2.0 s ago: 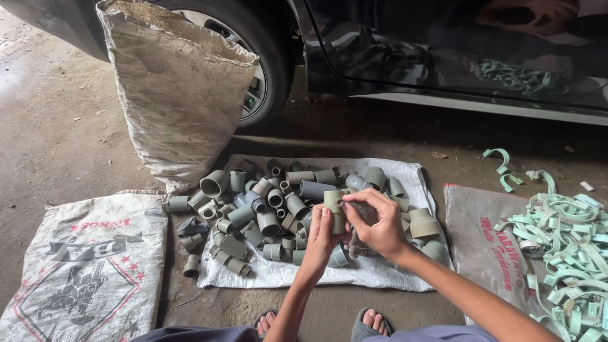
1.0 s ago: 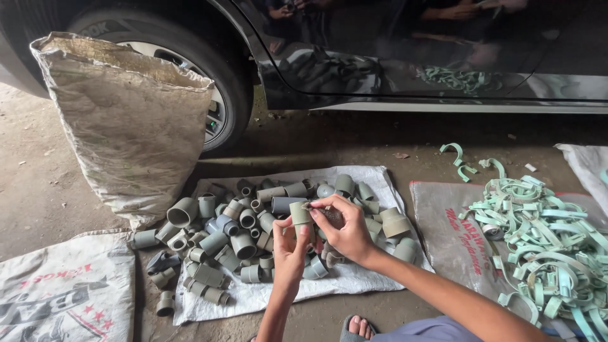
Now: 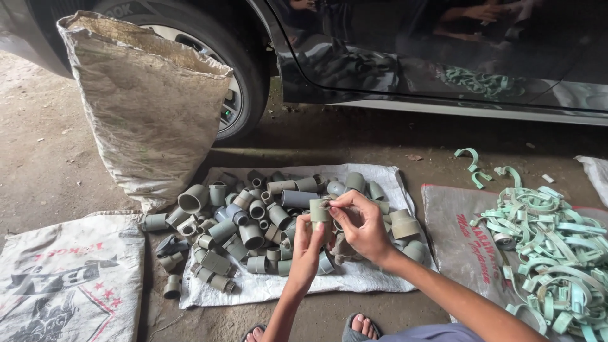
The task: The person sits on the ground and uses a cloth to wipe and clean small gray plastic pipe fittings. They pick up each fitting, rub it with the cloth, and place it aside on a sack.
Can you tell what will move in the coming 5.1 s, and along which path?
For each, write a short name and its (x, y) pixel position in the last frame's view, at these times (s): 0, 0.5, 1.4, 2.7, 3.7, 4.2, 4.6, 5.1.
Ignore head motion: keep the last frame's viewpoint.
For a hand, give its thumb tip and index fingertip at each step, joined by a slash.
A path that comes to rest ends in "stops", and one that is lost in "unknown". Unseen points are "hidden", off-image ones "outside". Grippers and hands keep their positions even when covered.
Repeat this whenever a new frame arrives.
gray-green plastic pipe reducer fitting: (320, 218) (312, 216) (294, 206) (298, 210) (314, 213) (314, 209) (318, 213) (322, 216)
gray-brown wiping cloth: (344, 243) (334, 245) (316, 231) (319, 231) (334, 241) (337, 247) (340, 246) (343, 244)
left hand: (320, 224)/(322, 223) (307, 219)/(318, 227) (289, 209)/(306, 208) (286, 212)/(294, 199) (320, 219)/(314, 199) (305, 218)/(309, 212) (321, 225)/(315, 212) (320, 224)/(327, 206)
right hand: (330, 210)/(331, 209) (322, 206)/(325, 207) (303, 198)/(303, 197) (306, 203)/(308, 201) (320, 197)/(320, 194) (319, 205)/(318, 205) (330, 202)/(329, 200) (334, 198)/(333, 197)

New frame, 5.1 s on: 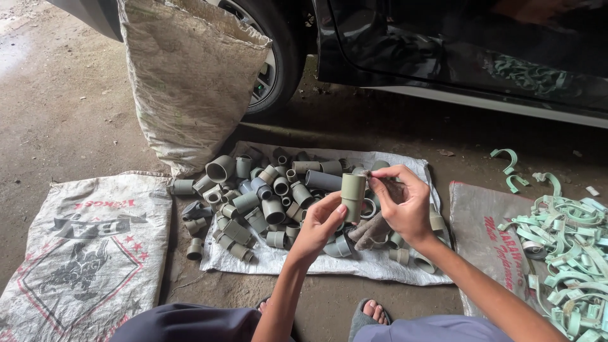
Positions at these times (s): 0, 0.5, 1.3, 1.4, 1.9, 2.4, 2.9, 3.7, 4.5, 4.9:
gray-green plastic pipe reducer fitting: (352, 198) (350, 197) (350, 200) (352, 201) (346, 192) (355, 204) (358, 206) (343, 194) (327, 187) (325, 189)
gray-brown wiping cloth: (372, 228) (370, 230) (379, 231) (379, 231) (369, 233) (370, 235) (374, 238) (373, 234) (369, 238) (369, 240)
left hand: (350, 205)/(358, 188) (344, 206)/(334, 175) (349, 215)/(349, 193) (356, 219)/(353, 190) (352, 204)/(344, 177) (364, 221)/(361, 193) (357, 212)/(368, 201) (341, 203)/(352, 186) (327, 197)/(336, 178) (330, 199)/(333, 182)
right hand: (368, 180)/(367, 179) (360, 187)/(358, 181) (363, 182)/(360, 180) (363, 184)/(361, 181) (360, 190)/(358, 187) (363, 186)/(361, 184) (367, 186)/(365, 185) (367, 189)/(366, 183) (354, 198)/(352, 198) (359, 197)/(356, 196)

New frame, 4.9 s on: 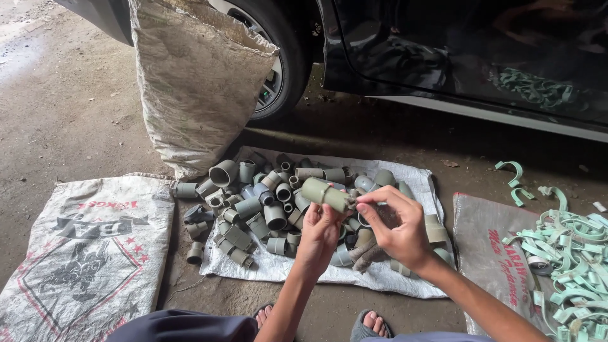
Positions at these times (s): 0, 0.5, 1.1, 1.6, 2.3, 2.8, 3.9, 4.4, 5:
gray-green plastic pipe reducer fitting: (325, 195) (336, 203) (353, 206) (350, 204) (348, 205) (344, 202) (354, 233) (336, 197) (348, 203)
gray-brown wiping cloth: (368, 247) (364, 246) (371, 248) (376, 252) (371, 250) (368, 258) (380, 258) (368, 256) (374, 243)
left hand: (329, 204)/(333, 187) (341, 208)/(336, 191) (339, 208)/(353, 203) (336, 210)/(349, 206) (335, 213)/(343, 201) (344, 213)/(333, 204) (349, 246)/(341, 223) (335, 210)/(316, 206) (354, 217)/(330, 216)
right hand: (358, 203)/(356, 202) (356, 205)/(355, 204) (367, 196)/(366, 197) (369, 200)/(368, 199) (374, 195)/(371, 199) (364, 200)/(361, 200) (366, 218)/(359, 218) (365, 200)/(362, 199) (376, 186)/(373, 187)

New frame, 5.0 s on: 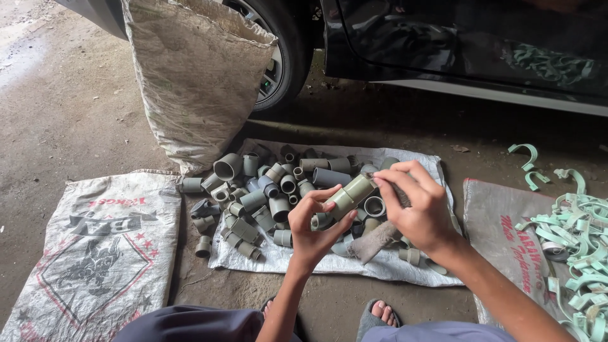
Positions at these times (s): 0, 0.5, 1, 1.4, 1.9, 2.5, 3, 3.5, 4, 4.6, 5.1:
gray-green plastic pipe reducer fitting: (350, 197) (333, 187) (351, 197) (361, 204) (356, 196) (324, 195) (299, 163) (333, 180) (323, 173) (335, 182) (339, 188)
gray-brown wiping cloth: (377, 237) (375, 249) (370, 244) (378, 252) (376, 274) (344, 249) (332, 250) (345, 236) (340, 220) (348, 220) (349, 221)
left hand: (356, 211)/(331, 211) (323, 192)/(318, 198) (336, 198)/(344, 205) (342, 204)/(355, 205) (344, 204)/(347, 183) (313, 205)/(326, 180) (294, 174)/(308, 156) (334, 190)/(342, 184) (321, 181)/(332, 178) (335, 186)/(343, 174) (338, 190)/(342, 174)
right hand: (378, 178)/(375, 180) (372, 187)/(369, 185) (365, 200)/(365, 194) (389, 181)/(387, 180) (370, 182)/(367, 182) (343, 160)/(341, 161) (335, 206)/(336, 195) (348, 205)/(358, 201) (340, 203)/(345, 186) (346, 200)/(360, 191) (345, 202)/(350, 193)

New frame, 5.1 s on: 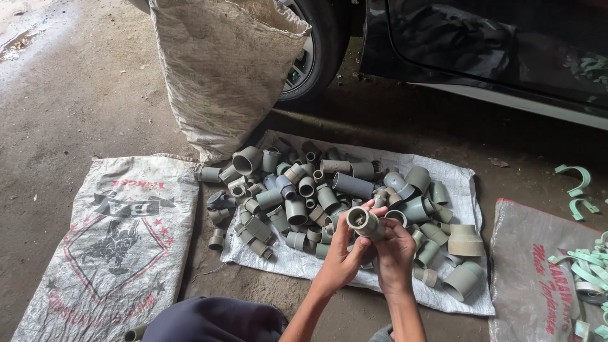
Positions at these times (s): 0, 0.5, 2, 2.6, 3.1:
gray-brown wiping cloth: (371, 255) (374, 261) (370, 257) (355, 267) (353, 264)
left hand: (365, 238)/(371, 213) (375, 244)/(377, 218) (372, 235)/(375, 217) (360, 218)/(362, 208) (353, 188)/(347, 187)
right hand: (368, 234)/(375, 222) (380, 241)/(386, 224) (373, 239)/(386, 222) (372, 237)/(382, 225) (360, 229)/(373, 208)

